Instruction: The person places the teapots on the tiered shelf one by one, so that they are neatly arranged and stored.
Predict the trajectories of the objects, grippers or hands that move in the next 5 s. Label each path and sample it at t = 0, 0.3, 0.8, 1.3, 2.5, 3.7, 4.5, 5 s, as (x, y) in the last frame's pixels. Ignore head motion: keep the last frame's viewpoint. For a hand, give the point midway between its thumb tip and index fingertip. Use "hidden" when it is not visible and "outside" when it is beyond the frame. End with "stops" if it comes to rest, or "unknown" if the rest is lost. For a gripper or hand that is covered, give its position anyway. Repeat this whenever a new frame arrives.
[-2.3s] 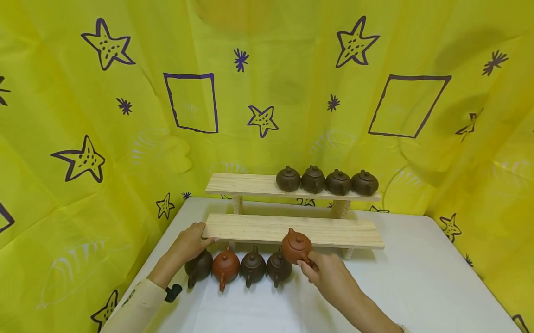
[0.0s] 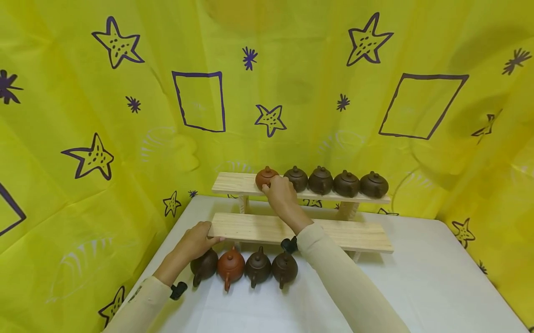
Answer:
dark brown clay teapot: (285, 267) (285, 267) (285, 267) (285, 267) (285, 269) (285, 274) (276, 249) (256, 214)
right hand: (269, 191) (270, 189) (271, 192) (281, 226) (298, 290) (296, 292) (287, 269) (265, 231)

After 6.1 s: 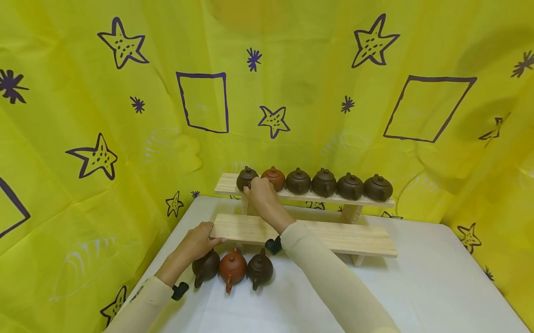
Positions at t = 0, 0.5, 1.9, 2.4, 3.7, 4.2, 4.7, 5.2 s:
dark brown clay teapot: (259, 268) (259, 268) hidden (261, 269) (282, 274) (320, 247) (348, 235) (353, 235)
right hand: (251, 192) (249, 188) (252, 278) (270, 289) (294, 296) (330, 270) (356, 254) (361, 254)

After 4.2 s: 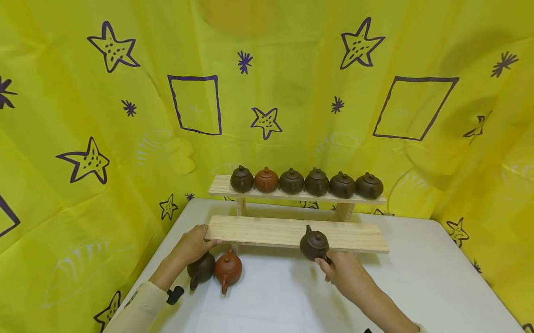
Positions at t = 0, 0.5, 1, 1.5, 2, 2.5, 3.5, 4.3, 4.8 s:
dark brown clay teapot: (314, 245) (341, 233) (345, 233) stops
red clay teapot: (228, 268) (228, 268) (228, 268) (228, 268) (228, 268) (228, 268) (228, 269) (236, 274) (257, 268)
right hand: (324, 268) (349, 251) (354, 250) (353, 251) (342, 272) (274, 288) (241, 290) (250, 292) (272, 288)

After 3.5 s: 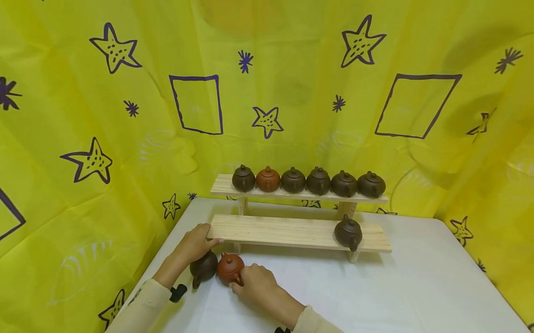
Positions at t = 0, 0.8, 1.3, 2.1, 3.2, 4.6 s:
red clay teapot: (230, 268) (239, 273) (259, 267) (299, 231) (305, 228) (305, 228)
right hand: (243, 289) (252, 291) (274, 287) (306, 253) (310, 248) (209, 293)

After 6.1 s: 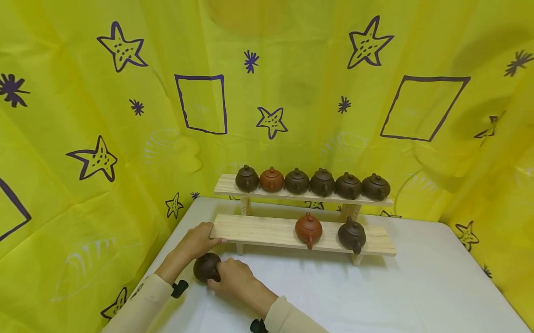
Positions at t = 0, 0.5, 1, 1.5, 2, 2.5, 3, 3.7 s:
dark brown clay teapot: (207, 267) (207, 268) (207, 271) (212, 273) (225, 260) (254, 232) (270, 226) (267, 226)
right hand: (220, 283) (219, 281) (222, 285) (226, 287) (242, 275) (267, 250) (275, 241) (268, 241)

